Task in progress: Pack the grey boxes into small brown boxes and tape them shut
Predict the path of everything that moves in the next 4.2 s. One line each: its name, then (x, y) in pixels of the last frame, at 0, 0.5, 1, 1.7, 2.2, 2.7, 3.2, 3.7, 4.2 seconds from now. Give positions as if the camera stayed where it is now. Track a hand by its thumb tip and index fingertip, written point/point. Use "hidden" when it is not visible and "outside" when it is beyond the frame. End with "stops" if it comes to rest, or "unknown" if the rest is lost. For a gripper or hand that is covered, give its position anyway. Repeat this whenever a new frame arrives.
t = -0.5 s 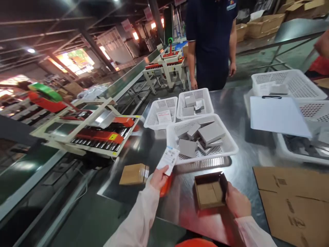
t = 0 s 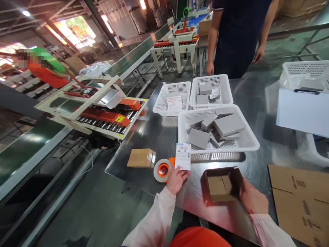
small brown cardboard box: (222, 185) (222, 185) (221, 185) (226, 189) (220, 191) (213, 189) (219, 194) (208, 198) (208, 196)
orange tape dispenser: (164, 170) (164, 170) (164, 170) (164, 170) (164, 170) (164, 170) (164, 170) (165, 171) (198, 213)
white printed label card: (183, 156) (183, 154) (182, 133) (196, 142) (196, 142) hidden hidden hidden hidden
grey box with white sticker: hidden hidden hidden (228, 187) (220, 191) (215, 185) hidden hidden hidden
left hand: (181, 166)/(181, 161) (180, 162)/(180, 157) (199, 132)/(194, 122) (210, 186)/(213, 177) (218, 213)/(210, 204) (226, 208)/(213, 201) (232, 223)/(219, 184) (171, 178)/(170, 168) (203, 235)/(202, 208)
right hand: (241, 182)/(239, 181) (240, 181)/(239, 181) (241, 182)/(238, 181) (240, 177)/(232, 177) (234, 178)/(228, 173) (219, 194)/(221, 182) (226, 185)/(225, 179) (217, 181)/(213, 179) (214, 180)/(211, 178)

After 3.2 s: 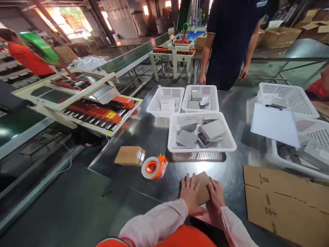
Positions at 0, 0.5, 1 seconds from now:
small brown cardboard box: (200, 188) (191, 192) (191, 190)
orange tape dispenser: (154, 167) (153, 168) (180, 205)
left hand: (209, 211)/(202, 179) (158, 173)/(158, 164) (183, 220)/(184, 199)
right hand: (207, 180)/(207, 176) (199, 176)/(197, 175) (197, 176)/(195, 175)

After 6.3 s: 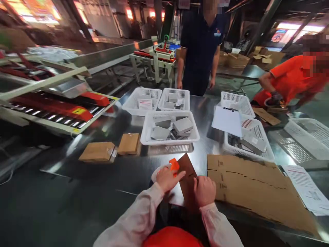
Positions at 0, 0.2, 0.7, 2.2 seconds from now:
small brown cardboard box: (188, 180) (175, 185) (178, 192) (182, 190)
orange tape dispenser: (159, 174) (170, 161) (177, 159) (142, 160)
right hand: (196, 177)/(197, 181) (182, 182)/(178, 182) (179, 191)/(178, 191) (181, 175)/(180, 172)

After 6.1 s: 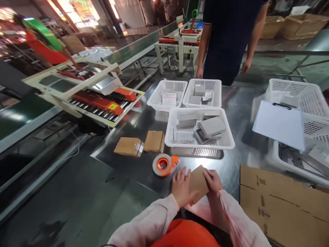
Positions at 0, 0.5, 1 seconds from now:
small brown cardboard box: (198, 184) (191, 187) (192, 188)
orange tape dispenser: (165, 165) (171, 184) (186, 201)
left hand: (193, 188)/(187, 167) (171, 196)/(173, 180) (182, 218)/(185, 194)
right hand: (204, 171)/(202, 168) (198, 173)/(197, 170) (196, 177)/(194, 172)

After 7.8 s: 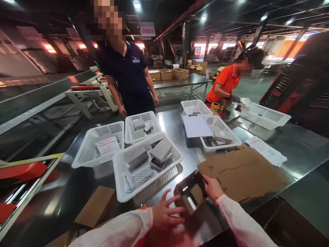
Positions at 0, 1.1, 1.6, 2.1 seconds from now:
small brown cardboard box: (191, 192) (180, 190) (173, 194) (178, 193)
grey box: (161, 150) (179, 190) (176, 195) hidden
left hand: (174, 224)/(183, 226) (181, 205)/(177, 188) (185, 216)/(177, 213) (184, 205)/(169, 185)
right hand: (200, 181)/(196, 182) (189, 177)/(185, 178) unknown

